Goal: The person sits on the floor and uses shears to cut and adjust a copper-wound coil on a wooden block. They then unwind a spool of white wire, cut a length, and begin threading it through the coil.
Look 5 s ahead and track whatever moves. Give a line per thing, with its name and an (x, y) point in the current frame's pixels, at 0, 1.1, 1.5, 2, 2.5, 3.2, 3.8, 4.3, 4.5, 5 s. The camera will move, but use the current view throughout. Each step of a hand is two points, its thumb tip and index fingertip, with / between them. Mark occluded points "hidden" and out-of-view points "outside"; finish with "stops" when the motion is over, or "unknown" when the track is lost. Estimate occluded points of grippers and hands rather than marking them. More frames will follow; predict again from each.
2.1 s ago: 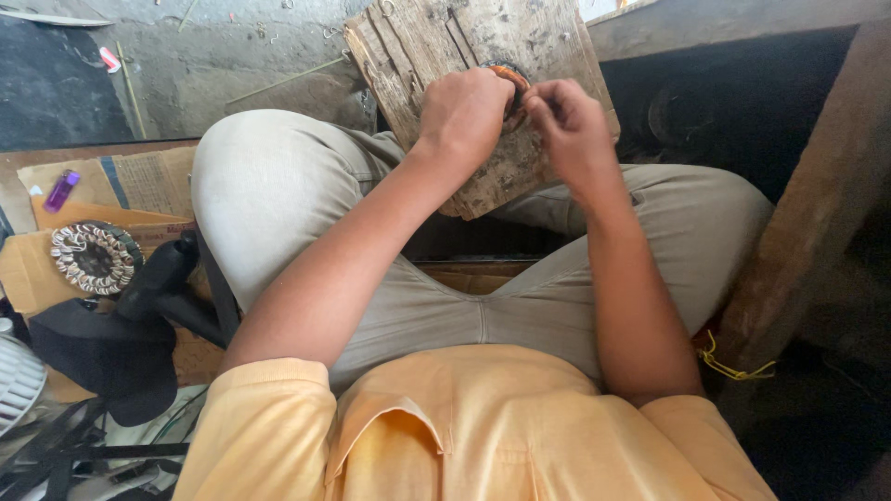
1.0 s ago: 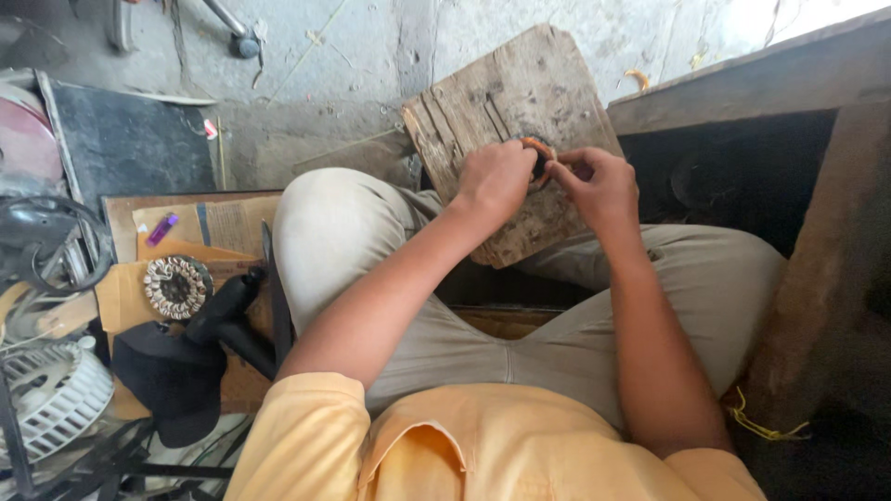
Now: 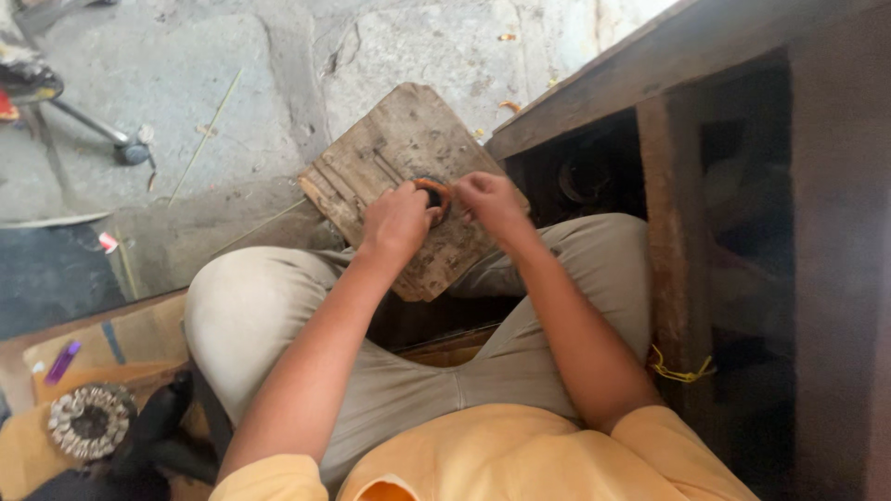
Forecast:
left hand: (439, 214)/(424, 210) (436, 225)/(433, 216) (405, 202)/(409, 203) (405, 207)/(408, 208) (402, 201)/(406, 202) (413, 207)/(415, 208) (426, 229)/(424, 221) (421, 214)/(417, 212) (420, 206)/(417, 205) (435, 188)/(418, 181)
right hand: (460, 183)/(455, 195) (467, 169)/(466, 154) (445, 233)/(434, 221) (437, 229)/(433, 228) (436, 224)/(436, 220) (458, 199)/(458, 203) (434, 230)/(448, 198) (454, 192)/(461, 195) (433, 203)/(457, 211) (430, 202)/(450, 207)

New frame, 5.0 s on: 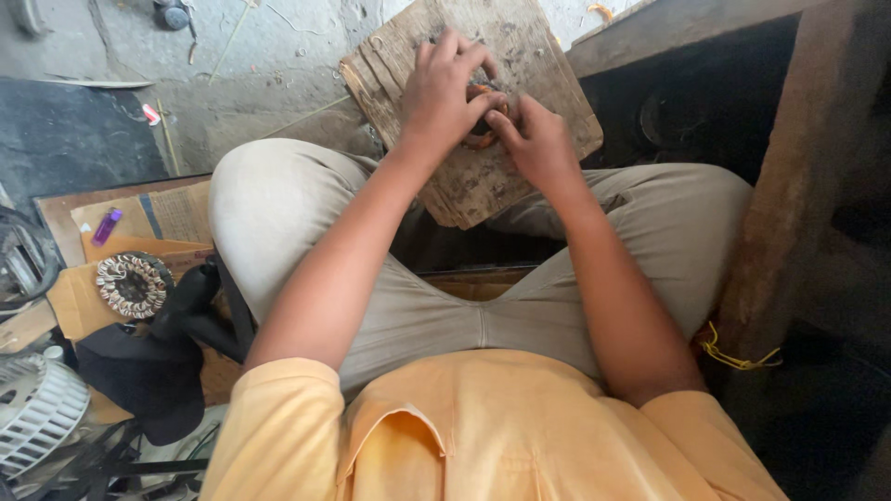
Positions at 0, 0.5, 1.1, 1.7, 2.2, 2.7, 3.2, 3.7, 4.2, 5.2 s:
left hand: (501, 97)/(483, 85) (502, 97)/(491, 87) (504, 94)/(488, 89) (498, 69)/(477, 78) (501, 95)/(481, 81) (506, 89)/(466, 75) (508, 91)/(469, 85) (503, 105)/(454, 97) (496, 91)/(443, 95) (497, 96)/(451, 103)
right hand: (491, 115)/(513, 124) (493, 120)/(501, 139) (499, 111)/(520, 120) (504, 98)/(524, 115) (491, 114)/(509, 127) (494, 120)/(512, 130) (500, 110)/(510, 125) (498, 122)/(511, 144) (508, 115)/(529, 138) (504, 116)/(519, 132)

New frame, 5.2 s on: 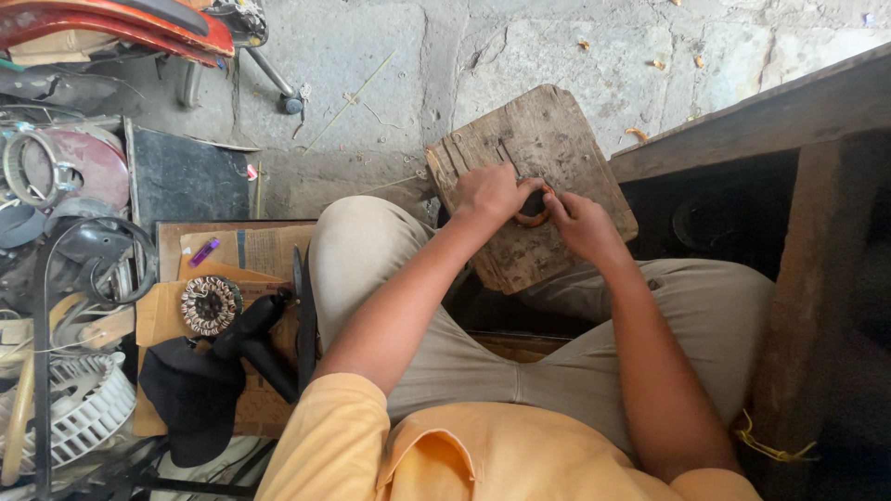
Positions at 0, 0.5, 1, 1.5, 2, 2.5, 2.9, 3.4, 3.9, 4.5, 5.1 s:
left hand: (543, 181)/(504, 184) (543, 181)/(504, 186) (541, 178)/(508, 179) (541, 182)/(502, 194) (540, 179)/(505, 186) (539, 178)/(504, 186) (540, 177)/(506, 182) (541, 178)/(503, 187) (542, 178)/(504, 190) stops

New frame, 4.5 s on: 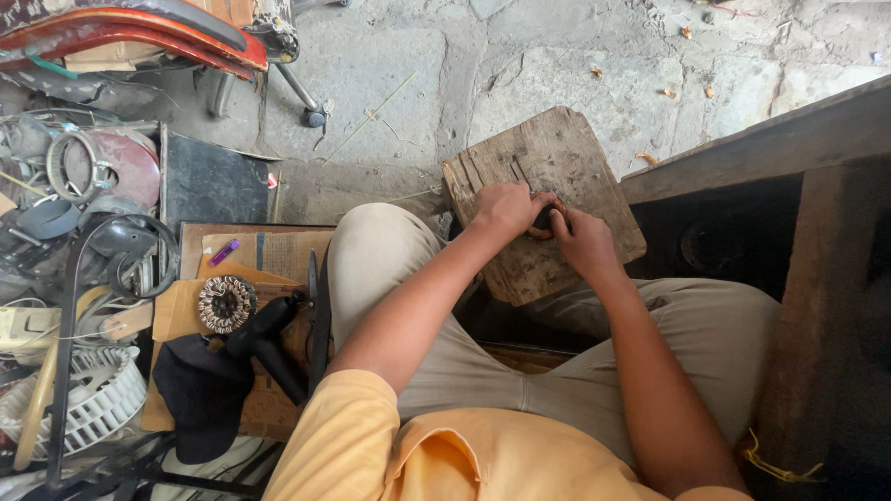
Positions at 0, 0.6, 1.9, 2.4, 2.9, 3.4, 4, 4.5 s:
left hand: (555, 197)/(515, 215) (554, 197)/(517, 209) (554, 200)/(516, 216) (554, 199)/(517, 208) (554, 199)/(517, 208) (552, 198)/(523, 208) (548, 202)/(523, 189) (537, 198)/(534, 186)

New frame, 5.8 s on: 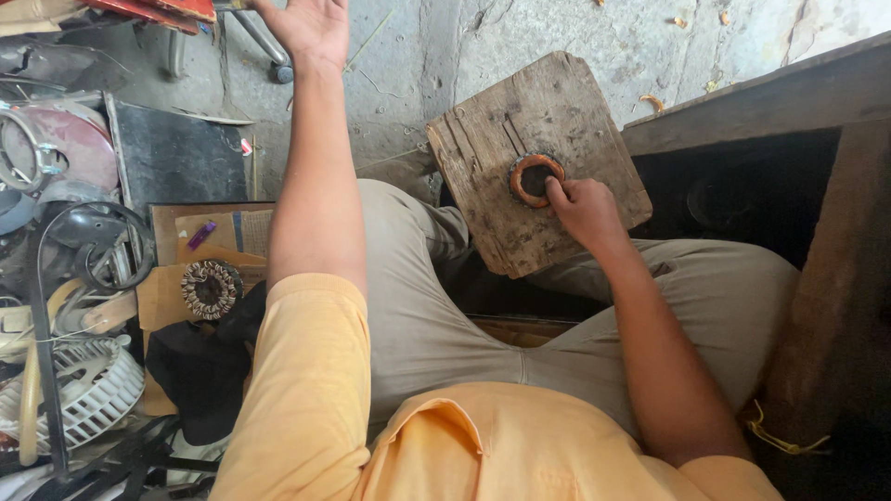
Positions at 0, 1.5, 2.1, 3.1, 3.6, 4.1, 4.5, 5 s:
loose strand of white thread: hidden (473, 132) (428, 119) hidden hidden (416, 202) hidden hidden
right hand: (549, 181)/(556, 207) (459, 269)/(449, 222) (522, 119)/outside (577, 232)/(601, 258) (595, 215)/(608, 243) (592, 213)/(604, 244) (554, 227)/(562, 254) (532, 248)/(537, 253)

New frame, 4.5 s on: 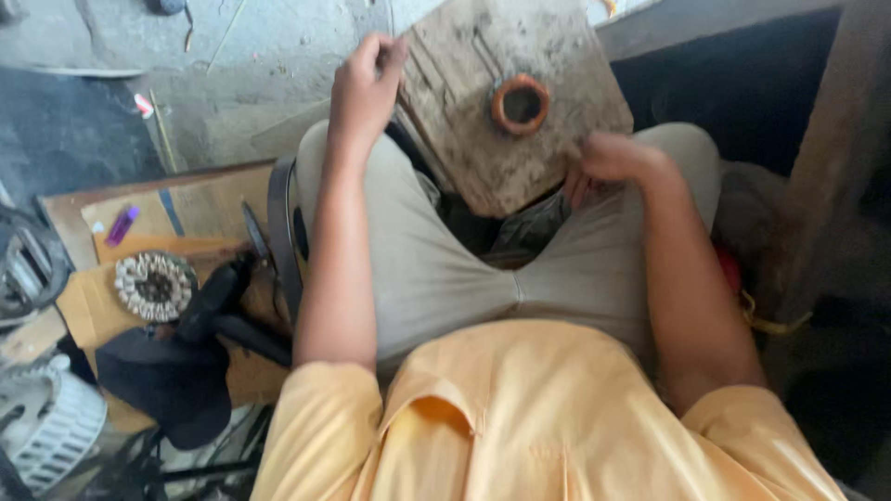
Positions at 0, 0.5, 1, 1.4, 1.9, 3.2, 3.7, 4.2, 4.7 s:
spool of white thread: hidden hidden hidden hidden hidden hidden hidden (402, 88) (545, 147)
left hand: (404, 43)/(399, 56) (454, 65)/(446, 74) (432, 47)/(429, 62) (433, 54)/(435, 67) (412, 47)/(380, 21) (468, 179)/(466, 169) (447, 194)/(432, 193) (409, 89)/(382, 87) (518, 142)/(553, 134)
right hand: (561, 169)/(568, 197) (529, 198)/(533, 204) (508, 200)/(510, 210) (499, 182)/(499, 193) (521, 154)/(509, 164) (529, 143)/(513, 147) (535, 151)/(519, 156) (587, 158)/(569, 158) (547, 186)/(553, 128)

